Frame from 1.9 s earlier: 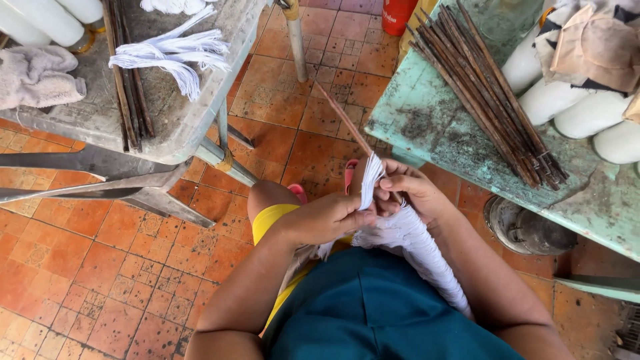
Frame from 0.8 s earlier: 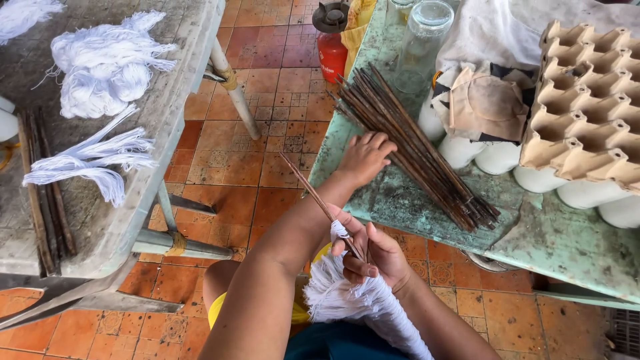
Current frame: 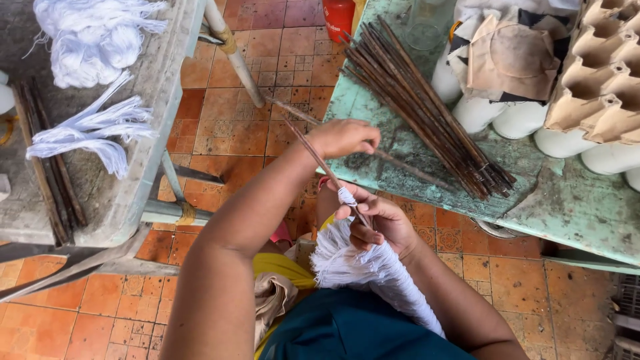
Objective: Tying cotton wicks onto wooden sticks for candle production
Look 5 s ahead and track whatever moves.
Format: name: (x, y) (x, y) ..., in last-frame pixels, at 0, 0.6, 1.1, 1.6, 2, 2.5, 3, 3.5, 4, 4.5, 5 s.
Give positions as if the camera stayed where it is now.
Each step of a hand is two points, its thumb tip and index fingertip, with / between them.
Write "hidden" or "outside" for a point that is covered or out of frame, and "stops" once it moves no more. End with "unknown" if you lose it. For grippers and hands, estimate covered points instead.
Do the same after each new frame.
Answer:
reddish split wooden stick: (328, 172) (311, 185) (308, 189) (308, 194) (304, 195) (297, 199) (317, 184) (313, 201) (332, 180) (328, 167) (330, 182)
large bundle of white cotton wicks: (375, 270) (359, 288) (354, 296) (354, 299) (354, 301) (346, 301) (355, 293) (340, 293) (346, 274) (351, 280) (355, 285)
grey-brown wooden stick: (370, 150) (61, 140) (108, 178) (132, 185) (137, 191) (293, 246) (287, 255) (123, 145) (3, 165) outside outside
small bunch of white wicks: (346, 198) (309, 231) (302, 243) (304, 247) (301, 249) (296, 252) (312, 244) (188, 141) (60, 133) (47, 157) (47, 157)
left hand: (373, 154)/(371, 150) (104, 115)/(97, 116) (111, 135)/(111, 129) (133, 136)/(135, 132) (154, 142)/(154, 135) (300, 227)/(292, 217) (226, 280)/(230, 261) (159, 188)/(155, 174) (36, 199)/(34, 184) (207, 180)/(211, 171) (348, 239)/(354, 237)
right hand: (367, 212)/(335, 182) (341, 220)/(302, 206) (335, 218)/(298, 214) (334, 221)/(297, 220) (331, 223)/(295, 222) (332, 214)/(296, 212) (346, 203)/(312, 197) (330, 223)/(304, 197) (348, 203)/(331, 207) (349, 202)/(336, 203) (355, 211)/(338, 210)

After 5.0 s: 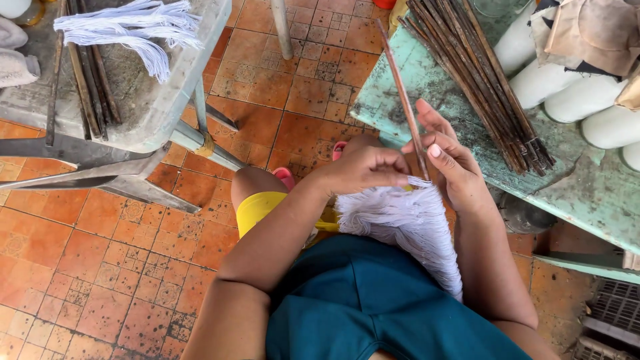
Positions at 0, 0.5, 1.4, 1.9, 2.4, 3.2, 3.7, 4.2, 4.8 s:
reddish split wooden stick: (408, 115) (401, 114) (384, 113) (400, 111) (401, 111) (400, 113) (397, 114) stops
left hand: (405, 181)/(408, 181) (415, 194)/(419, 187) (387, 154)/(392, 164) (375, 158)/(381, 165) (375, 158)/(380, 164) (375, 162)/(380, 165) (373, 155)/(375, 160) (380, 164)/(377, 166) (378, 168)/(379, 169)
right hand: (431, 148)/(406, 148) (430, 157)/(399, 151) (387, 185)/(383, 150) (400, 154)/(393, 155) (399, 160)/(397, 159) (398, 165)/(394, 162) (393, 165)/(390, 162) stops

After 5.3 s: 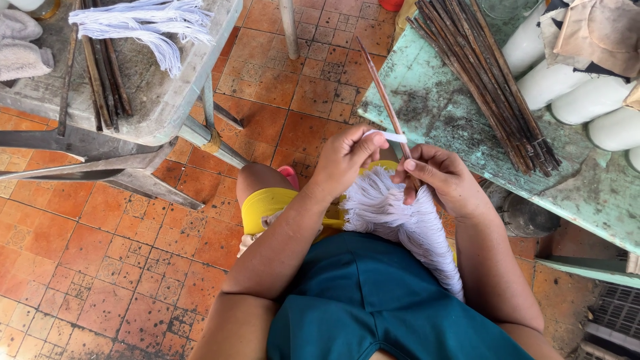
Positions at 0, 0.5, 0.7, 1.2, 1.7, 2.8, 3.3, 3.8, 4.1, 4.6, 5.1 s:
reddish split wooden stick: (391, 114) (369, 120) (361, 124) (380, 126) (378, 123) (378, 123) (382, 122) stops
small bunch of white wicks: (386, 136) (381, 136) (376, 138) (375, 168) (374, 150) (385, 167) (384, 165) (389, 165) (384, 158) (386, 166) (384, 154)
left hand: (380, 135)/(384, 148) (390, 134)/(385, 145) (383, 145)/(385, 149) (381, 202)/(381, 189) (374, 159)/(377, 159) (400, 209)/(394, 195) (393, 194)/(388, 190) (394, 192)/(382, 201) (386, 169)/(383, 172) (395, 202)/(391, 193) (380, 163)/(380, 168)
right hand: (408, 163)/(401, 168) (387, 204)/(397, 178) (389, 210)/(401, 184) (395, 209)/(402, 184) (397, 209)/(402, 182) (388, 205)/(397, 173) (397, 190)/(399, 173) (397, 189)/(401, 170) (400, 191)/(403, 171) (408, 189)/(407, 173) (399, 201)/(404, 174)

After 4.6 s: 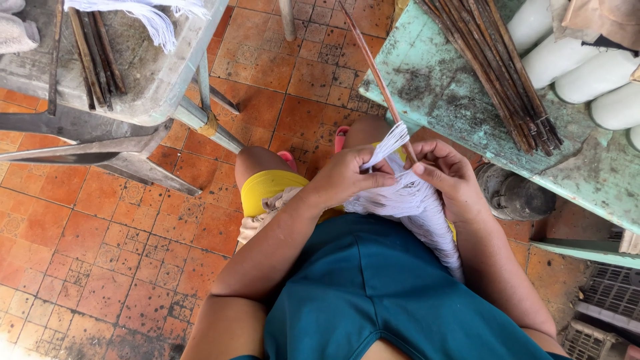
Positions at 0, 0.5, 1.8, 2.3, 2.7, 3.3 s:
left hand: (397, 181)/(393, 172) (382, 140)/(382, 146) (395, 171)/(392, 164) (392, 162)/(390, 163) (393, 167)/(390, 168) (397, 161)/(393, 161)
right hand: (410, 168)/(408, 151) (400, 180)/(406, 153) (396, 173)/(403, 147) (400, 178)/(406, 146) stops

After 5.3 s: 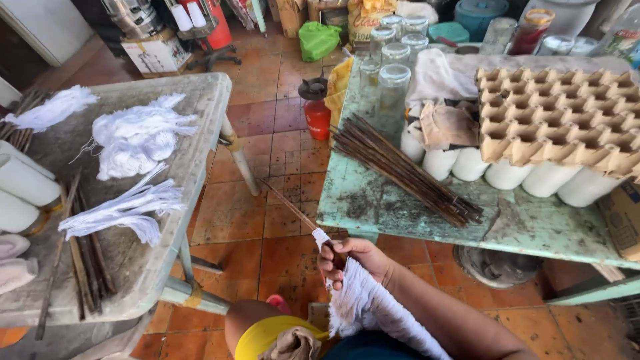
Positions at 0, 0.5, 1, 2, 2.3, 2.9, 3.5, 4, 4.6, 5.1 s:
reddish split wooden stick: (310, 225) (309, 228) (313, 226) (335, 212) (337, 209) (332, 210) (325, 217) (316, 220) (314, 222) (316, 226)
large bundle of white cotton wicks: (378, 308) (379, 313) (385, 316) (396, 288) (390, 285) (360, 305) (359, 329) (367, 322) (366, 330) (368, 330)
light brown wooden stick: hidden hidden hidden (411, 161) (413, 167) (287, 150) (210, 268) (187, 208) (128, 271) (166, 276)
small bunch of white wicks: (321, 239) (320, 242) (324, 239) (358, 233) (357, 228) (345, 244) (339, 254) (336, 255) (331, 260) (328, 262)
right hand: (338, 249)/(332, 256) (334, 253)/(327, 262) (337, 245)/(323, 252) (372, 238)/(349, 221) (371, 234)/(347, 218) (368, 243)/(334, 227) (354, 250)/(324, 231) (350, 248)/(322, 234) (347, 251)/(321, 236) (347, 256)/(315, 250)

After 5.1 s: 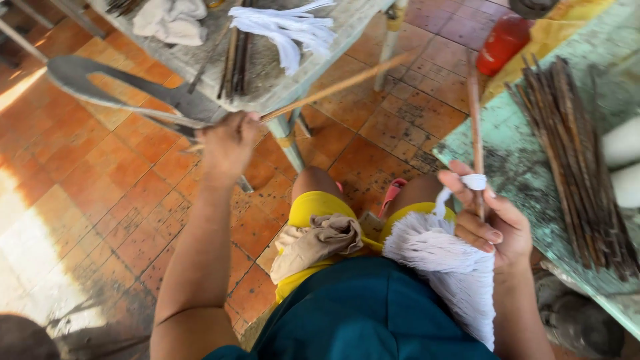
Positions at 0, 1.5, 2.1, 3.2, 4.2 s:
reddish split wooden stick: (477, 145) (477, 150) (444, 160) (426, 156) (417, 146)
large bundle of white cotton wicks: (452, 265) (458, 267) (423, 240) (406, 209) (444, 265)
light brown wooden stick: (305, 101) (443, 181) hidden outside (230, 19)
small bunch of white wicks: (460, 186) (475, 193) (356, 46) (277, 6) (287, 6)
left hand: (251, 120)/(254, 127) (334, 168)/(346, 170) (321, 43)/(325, 35) (223, 34)/(220, 28) (431, 147)/(438, 165)
right hand: (486, 194)/(454, 166) (549, 182)/(453, 168) (503, 169)/(444, 157) (470, 164)/(428, 158) (441, 201)/(437, 188)

